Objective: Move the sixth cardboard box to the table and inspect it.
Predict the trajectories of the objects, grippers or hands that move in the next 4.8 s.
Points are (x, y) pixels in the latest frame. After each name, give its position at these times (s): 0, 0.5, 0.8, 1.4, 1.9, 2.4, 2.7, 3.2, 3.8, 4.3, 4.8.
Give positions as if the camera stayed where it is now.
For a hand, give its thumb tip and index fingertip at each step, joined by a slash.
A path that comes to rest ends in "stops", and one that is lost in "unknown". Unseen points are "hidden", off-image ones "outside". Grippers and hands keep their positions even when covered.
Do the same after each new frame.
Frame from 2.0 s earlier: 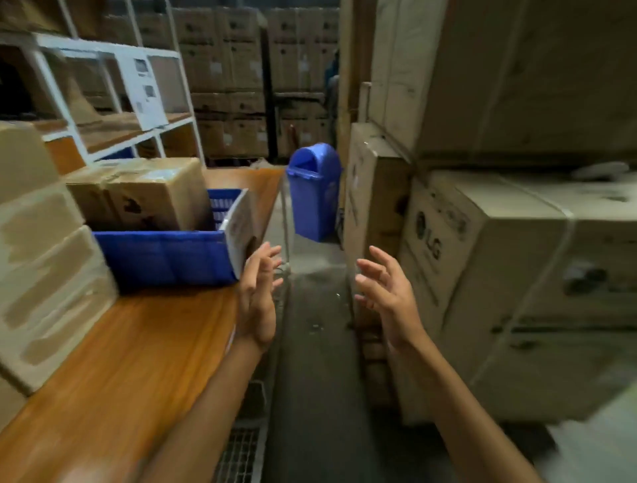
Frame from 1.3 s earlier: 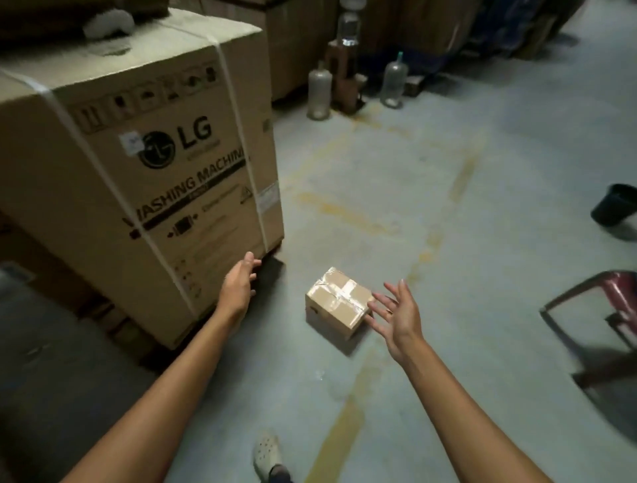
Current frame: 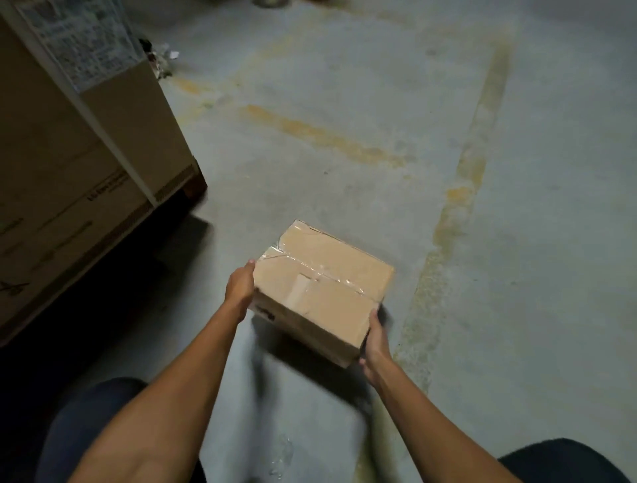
small taped PICO cardboard box: (318, 291) (262, 183) hidden hidden hidden hidden hidden hidden hidden hidden hidden
left hand: (251, 260)/(260, 271) (44, 152)/(67, 99) unknown
right hand: (372, 308)/(351, 315) (455, 175)/(416, 132) unknown

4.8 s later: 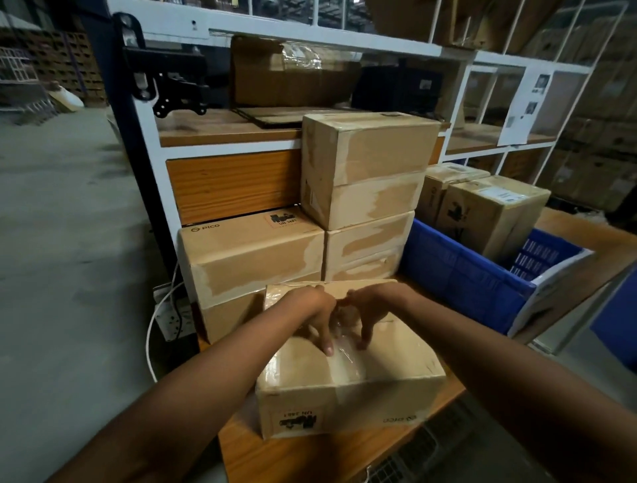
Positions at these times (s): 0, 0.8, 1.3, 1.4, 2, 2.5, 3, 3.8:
small taped PICO cardboard box: (346, 359) (344, 358) (342, 355) (341, 356) (342, 355) (356, 332) (363, 312) (365, 308)
left hand: (336, 355)/(334, 316) (372, 354)/(375, 318) (325, 361)/(331, 342) (324, 358)/(325, 333) (307, 340)/(298, 285) (294, 256)/(295, 260) (311, 272)/(310, 261) (339, 271)/(334, 252)
right hand: (365, 340)/(339, 306) (385, 346)/(377, 328) (354, 369)/(352, 353) (337, 362)/(328, 333) (331, 345)/(323, 304) (400, 274)/(428, 255) (429, 286)/(442, 287) (337, 271)/(339, 265)

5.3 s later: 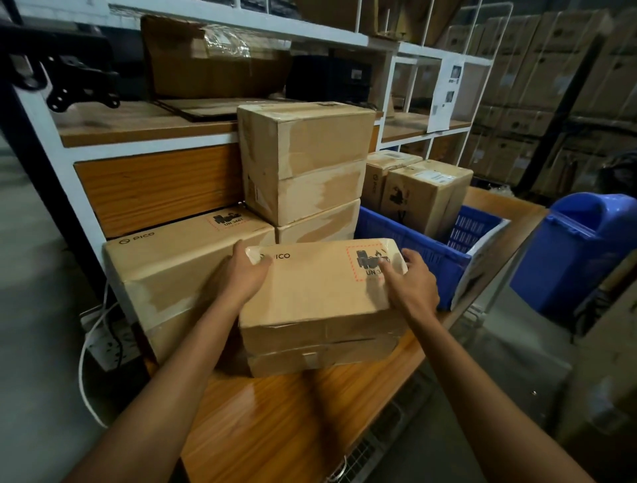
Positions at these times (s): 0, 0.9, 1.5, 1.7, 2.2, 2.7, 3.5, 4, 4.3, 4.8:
small taped PICO cardboard box: (322, 304) (326, 332) (325, 331) (320, 333) (322, 334) (324, 333) (323, 329) (323, 331) (321, 332) (323, 337)
left hand: (269, 253)/(245, 242) (254, 322)/(258, 318) (290, 322)/(290, 303) (289, 322)/(291, 290) (305, 326)/(301, 283) (330, 319)/(324, 281) (299, 320)/(296, 325) (296, 305)/(292, 280) (279, 287)/(260, 271) (273, 277)/(259, 280)
right hand: (379, 259)/(403, 247) (401, 326)/(409, 327) (299, 330)/(299, 311) (297, 333)/(294, 294) (315, 326)/(306, 281) (334, 318)/(332, 283) (328, 322)/(333, 325) (295, 315)/(296, 289) (325, 299)/(331, 274) (387, 278)/(399, 274)

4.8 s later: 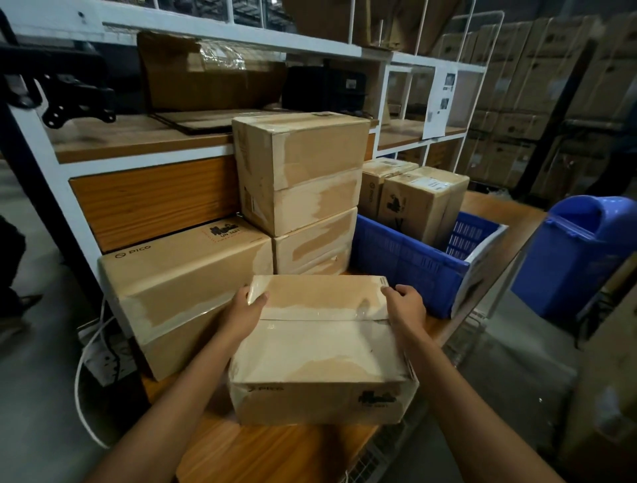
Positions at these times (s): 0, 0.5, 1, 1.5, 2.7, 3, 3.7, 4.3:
small taped PICO cardboard box: (321, 349) (319, 328) (327, 334) (325, 333) (320, 334) (320, 334) (315, 345) (319, 341)
left hand: (269, 288)/(256, 291) (243, 279)/(235, 289) (269, 305)/(269, 301) (281, 299)/(280, 275) (284, 285)/(260, 261) (277, 288)/(237, 252) (249, 346)/(241, 351) (278, 348)/(278, 350)
right hand: (385, 287)/(397, 283) (401, 261)/(402, 284) (283, 304)/(285, 292) (280, 298)/(284, 271) (351, 297)/(384, 275) (366, 293)/(397, 274) (382, 339)/(400, 346) (286, 347)/(294, 339)

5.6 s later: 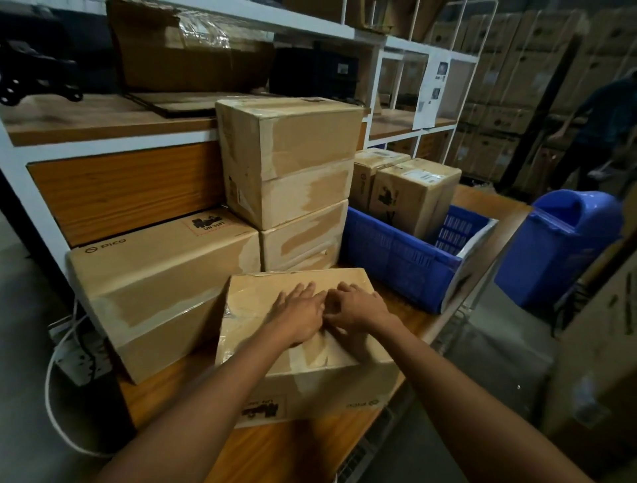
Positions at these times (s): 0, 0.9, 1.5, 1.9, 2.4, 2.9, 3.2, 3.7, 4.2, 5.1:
small taped PICO cardboard box: (304, 344) (306, 344) (319, 321) (314, 323) (320, 327) (318, 325) (317, 327) (310, 323) (314, 331) (337, 321)
left hand: (322, 303)/(325, 287) (278, 310)/(251, 288) (231, 257)/(234, 263) (225, 280)/(217, 290) (267, 294)/(266, 295) (287, 281)/(281, 271) (318, 272)/(315, 267) (344, 279)/(340, 273) (297, 262)/(281, 259) (285, 206)/(299, 215)
right hand: (320, 312)/(328, 300) (337, 330)/(370, 289) (386, 279)/(400, 276) (390, 314)/(396, 307) (315, 291)/(310, 285) (291, 286)/(294, 271) (315, 286)/(312, 275) (359, 285)/(359, 283) (372, 283)/(407, 271) (410, 215)/(380, 228)

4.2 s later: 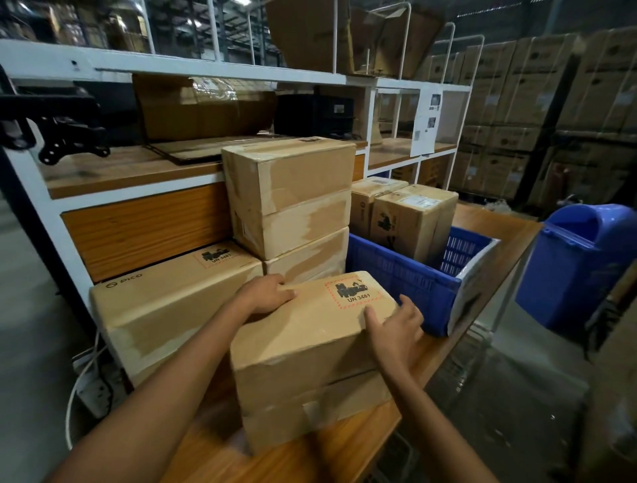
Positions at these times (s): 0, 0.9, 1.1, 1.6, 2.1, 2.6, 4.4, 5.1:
small taped PICO cardboard box: (314, 357) (329, 345) (327, 333) (317, 338) (319, 335) (324, 333) (316, 351) (318, 346)
left hand: (296, 290)/(282, 287) (278, 239)/(293, 246) (293, 279)/(291, 276) (302, 291)/(306, 292) (315, 271)/(310, 279) (319, 256)/(317, 246) (259, 273)/(293, 289) (275, 275)/(283, 271)
right hand: (367, 307)/(402, 294) (391, 242)/(367, 255) (372, 270)/(369, 281) (323, 293)/(324, 291) (311, 283)/(317, 275) (323, 258)/(328, 250) (358, 289)/(345, 303) (377, 279)/(369, 280)

